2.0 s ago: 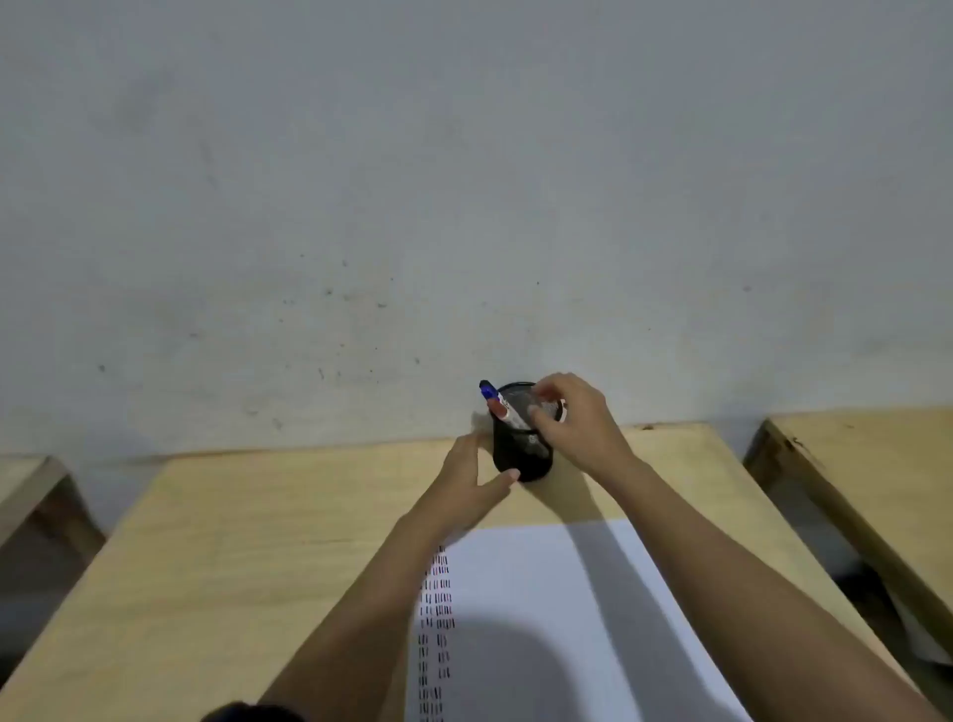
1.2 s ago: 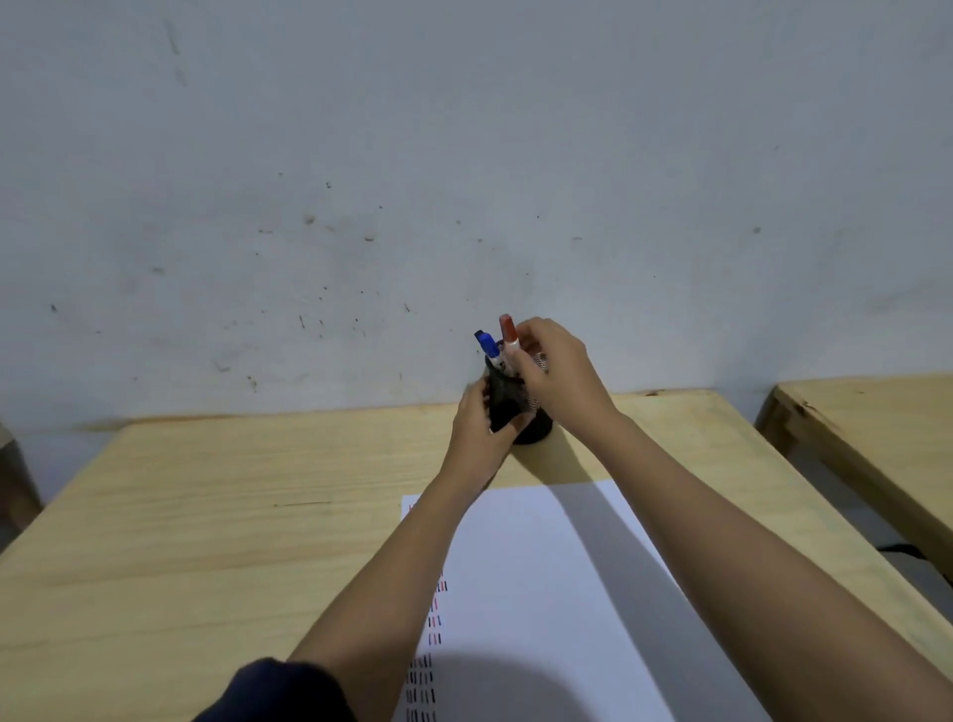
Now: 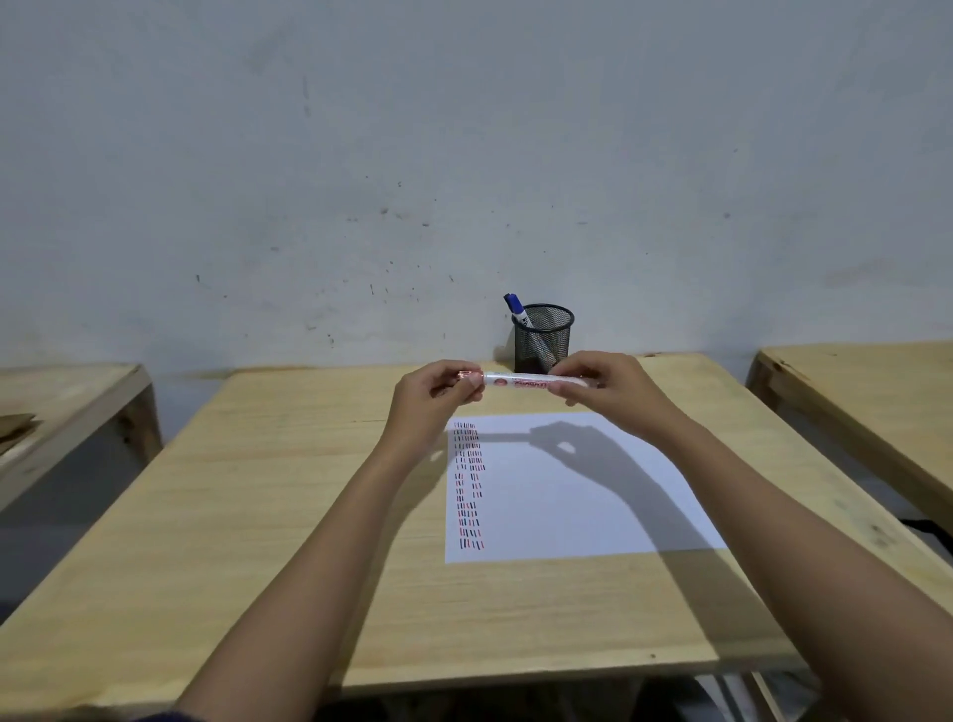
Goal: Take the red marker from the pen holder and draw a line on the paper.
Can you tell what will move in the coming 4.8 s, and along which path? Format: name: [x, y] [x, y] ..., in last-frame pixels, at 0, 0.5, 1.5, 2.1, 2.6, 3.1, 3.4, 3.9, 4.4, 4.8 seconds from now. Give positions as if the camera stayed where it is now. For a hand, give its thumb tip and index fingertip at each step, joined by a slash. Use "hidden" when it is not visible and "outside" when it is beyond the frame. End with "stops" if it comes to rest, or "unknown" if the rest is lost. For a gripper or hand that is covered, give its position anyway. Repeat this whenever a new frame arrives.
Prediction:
red marker: [524, 381] [534, 389] [548, 413] [524, 421] [523, 421] [550, 417] [557, 407] [556, 401] [553, 399] [525, 394]
red marker cap: [469, 377] [473, 399] [430, 445] [430, 447] [430, 447] [430, 447] [430, 447] [470, 414] [487, 413] [462, 401]
left hand: [476, 380]/[480, 374] [468, 384]/[476, 412] [439, 441]/[420, 422] [475, 498]/[460, 460] [475, 500]/[459, 459] [466, 495]/[456, 467] [442, 446]/[432, 413] [461, 415]/[464, 411] [480, 413]/[484, 409] [455, 402]/[458, 392]
right hand: [551, 385]/[548, 385] [522, 375]/[521, 379] [499, 424]/[514, 416] [486, 448]/[496, 438] [487, 452]/[494, 445] [513, 411]/[508, 424] [516, 405]/[512, 406] [513, 398]/[511, 402] [504, 398]/[508, 401] [531, 385]/[529, 379]

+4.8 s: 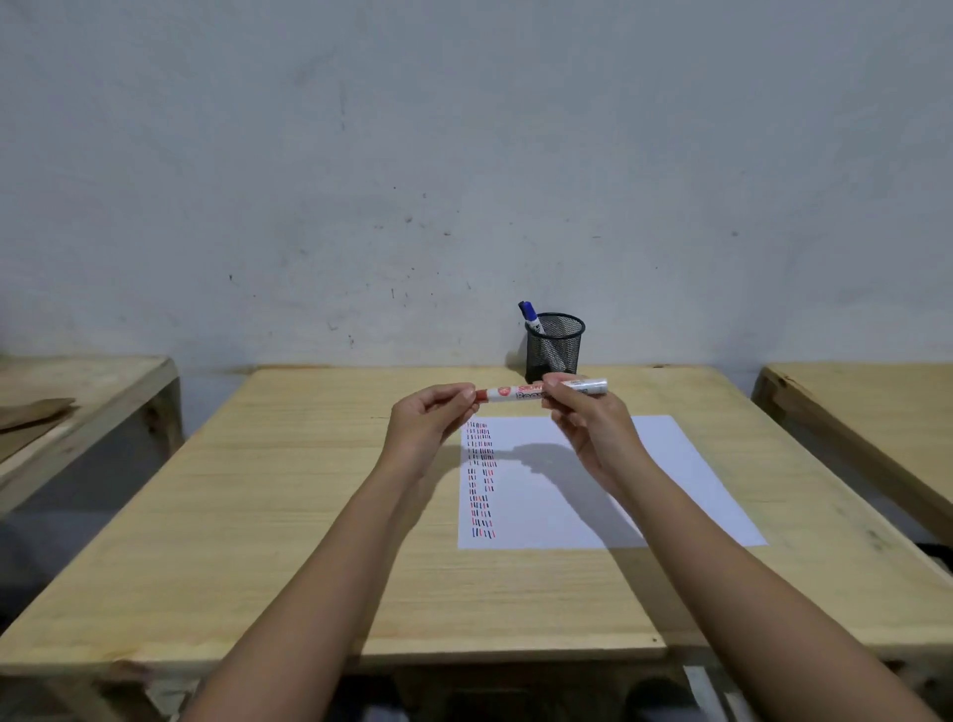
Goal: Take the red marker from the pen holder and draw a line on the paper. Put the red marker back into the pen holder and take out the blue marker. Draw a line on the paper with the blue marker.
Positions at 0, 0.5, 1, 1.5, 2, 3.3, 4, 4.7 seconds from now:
red marker: [539, 392] [538, 417] [586, 280] [550, 329] stops
blue marker: [543, 336] [543, 336] [543, 336] [543, 336] [537, 330] [565, 335] [522, 386] [569, 391]
red marker cap: [479, 396] [516, 373] [599, 231] [541, 296] [535, 303] stops
blue marker cap: [529, 311] [529, 311] [529, 311] [529, 311] [527, 310] [544, 313] [468, 375] [430, 417]
left hand: [473, 398]/[475, 389] [516, 359]/[520, 351] [545, 349]/[520, 330] [563, 356]/[543, 337] [557, 356]/[539, 335] [532, 301]/[540, 300] [464, 373]/[471, 371] [427, 413]/[431, 421]
right hand: [544, 384]/[543, 378] [525, 423]/[527, 409] [578, 274]/[587, 268] [553, 327]/[547, 321] [532, 325]/[536, 321] [553, 327]/[552, 323] [549, 395]/[549, 389] [556, 382]/[549, 385]

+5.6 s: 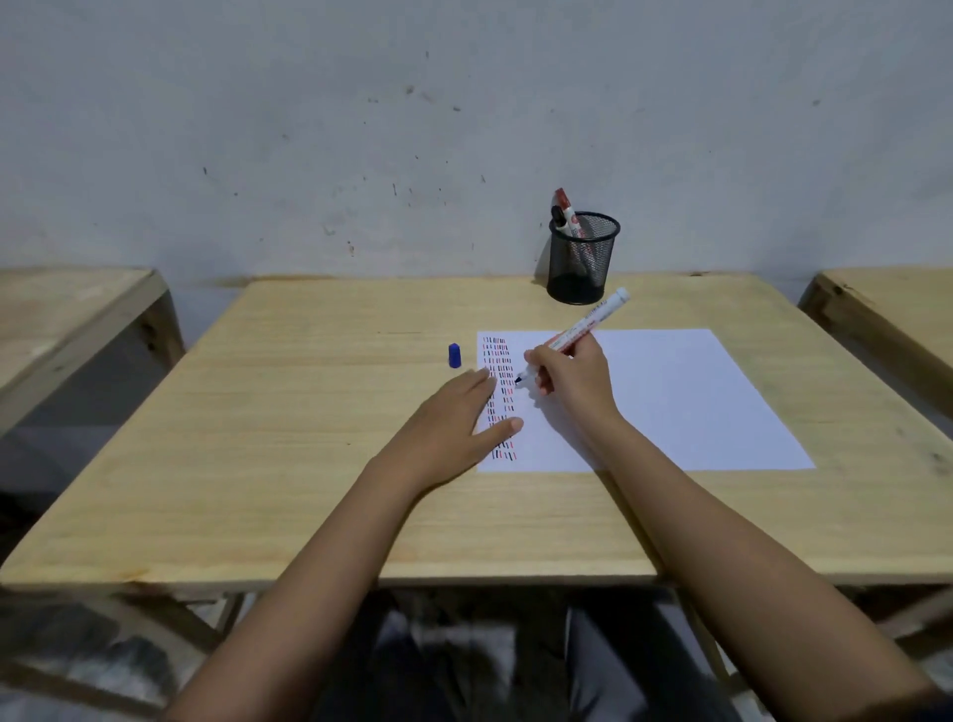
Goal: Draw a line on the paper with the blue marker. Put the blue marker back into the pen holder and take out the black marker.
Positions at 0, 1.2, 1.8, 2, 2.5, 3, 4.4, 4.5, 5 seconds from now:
blue marker: [576, 332] [589, 334] [622, 307] [624, 301] [619, 300] [583, 287] [586, 222] [584, 225] [573, 237]
blue marker cap: [454, 356] [454, 356] [455, 339] [503, 313] [548, 316] [515, 288] [591, 183] [589, 189] [569, 210]
left hand: [521, 416]/[502, 385] [518, 414]/[498, 369] [456, 340]/[463, 333] [497, 314]/[498, 307] [549, 317]/[552, 307] [519, 293]/[520, 280] [596, 257]/[579, 230] [593, 260]/[578, 232] [589, 262]/[570, 235]
right hand: [531, 351]/[543, 348] [540, 342]/[553, 341] [586, 294]/[588, 301] [587, 287]/[589, 294] [576, 292]/[578, 300] [608, 273]/[605, 270] [579, 220]/[587, 225] [576, 223]/[585, 226] [559, 221]/[561, 213]

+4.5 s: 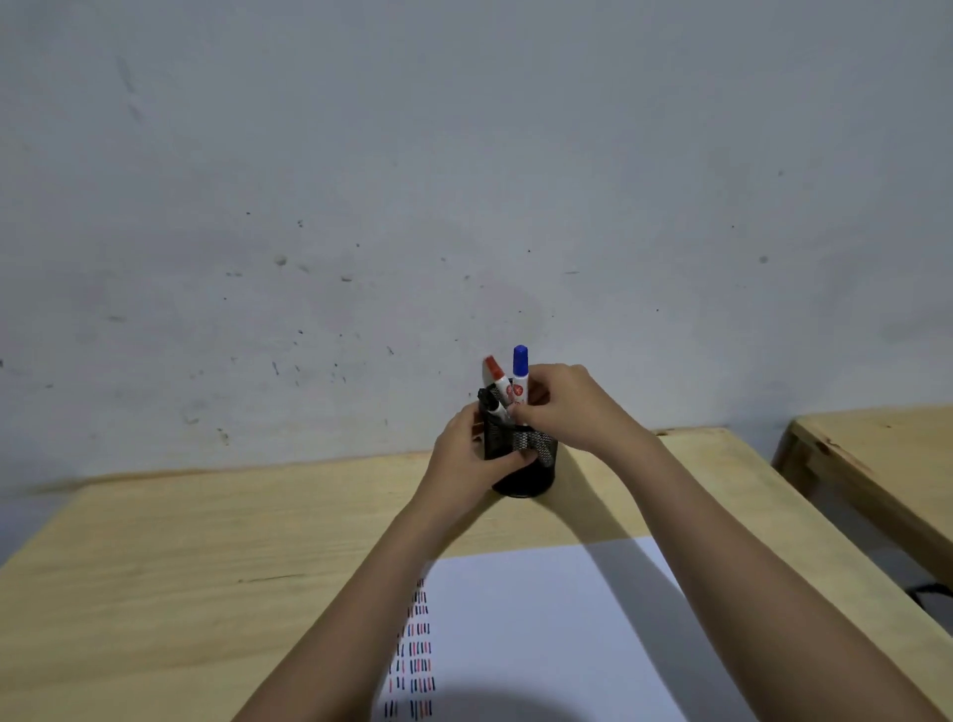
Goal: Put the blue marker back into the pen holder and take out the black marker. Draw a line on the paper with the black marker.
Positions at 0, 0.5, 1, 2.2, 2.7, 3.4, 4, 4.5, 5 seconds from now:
blue marker: [520, 402] [507, 420] [532, 416] stops
black marker: [506, 423] [506, 423] [512, 406] [565, 474] [493, 541] [485, 558] [450, 544] [469, 514] [552, 509]
blue marker cap: [521, 360] [499, 387] [536, 386] stops
black marker cap: [488, 399] [488, 399] [502, 365] [534, 487] [376, 557] [383, 606] [344, 603] [371, 568] [312, 602]
left hand: [535, 453]/[513, 411] [531, 453]/[504, 412] [532, 452]/[507, 411] [519, 497]/[523, 517] [350, 555]/[367, 560] [376, 609]/[391, 593] [344, 614]/[358, 572] [350, 556]/[374, 567] [309, 599]/[310, 601]
right hand: [509, 407]/[520, 411] [486, 407]/[489, 397] [493, 379]/[497, 373] [553, 505]/[518, 470] [554, 588]/[550, 577] [489, 555]/[475, 576] [442, 568]/[424, 550] [461, 505]/[449, 527] [508, 520]/[525, 524]

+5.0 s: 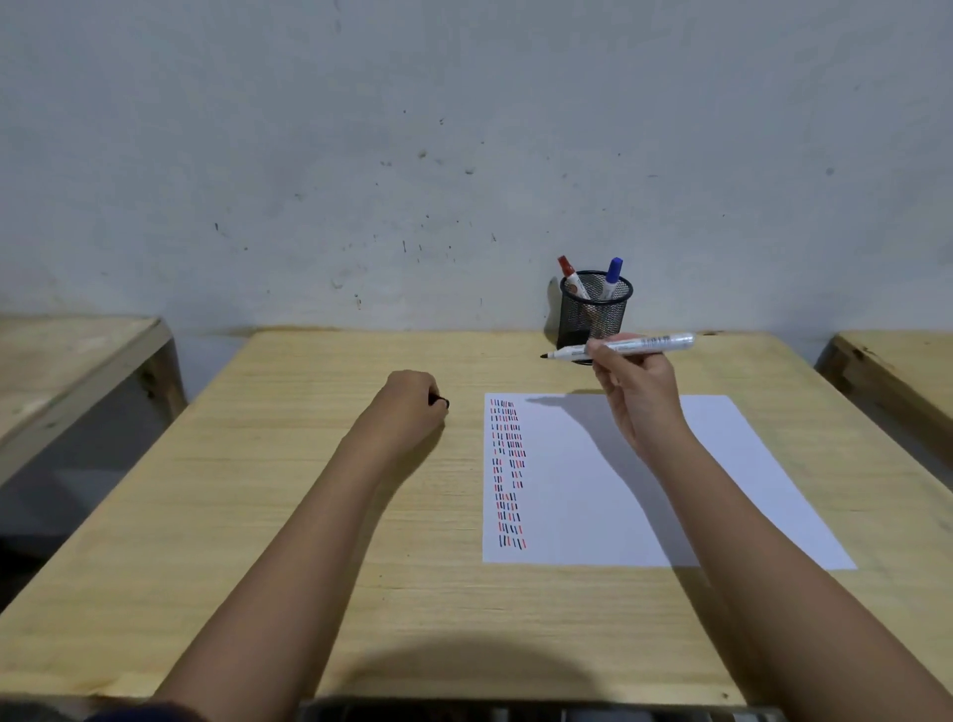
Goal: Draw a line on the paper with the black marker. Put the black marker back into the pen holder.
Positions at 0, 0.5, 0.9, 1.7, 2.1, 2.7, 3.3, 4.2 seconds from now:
black marker: [619, 347] [600, 368] [601, 404] [586, 415] [585, 415] [630, 416] [647, 391] [617, 377]
black marker cap: [439, 400] [453, 401] [453, 408] [453, 408] [453, 408] [453, 408] [520, 375] [538, 386]
left hand: [438, 397]/[435, 404] [461, 404]/[443, 394] [529, 498]/[511, 457] [524, 503]/[497, 440] [525, 503]/[498, 439] [477, 412]/[454, 367] [521, 384]/[520, 373] [538, 396]/[542, 381]
right hand: [589, 343]/[604, 341] [585, 352]/[583, 360] [551, 409]/[560, 411] [542, 427]/[553, 423] [543, 431]/[556, 434] [582, 403]/[592, 410] [602, 367]/[604, 382] [574, 366]/[574, 368]

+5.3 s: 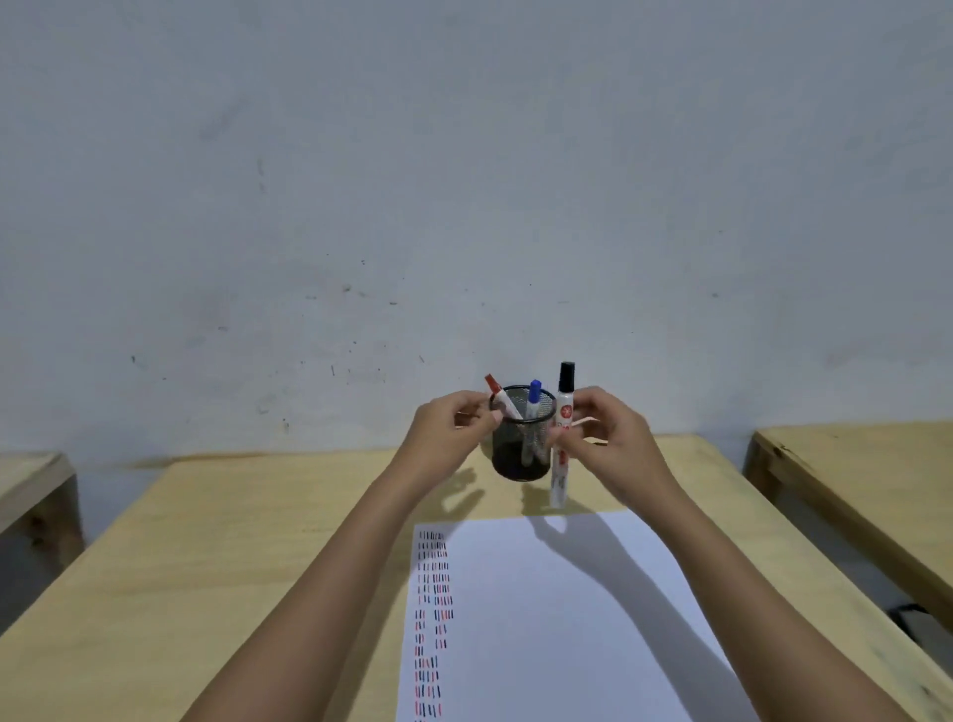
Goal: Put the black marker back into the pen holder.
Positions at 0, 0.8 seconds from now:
black marker: [563, 432] [534, 397]
black marker cap: [567, 377] [537, 362]
left hand: [502, 411]/[500, 409] [538, 439]/[521, 400]
right hand: [549, 434]/[551, 414] [529, 396]/[540, 395]

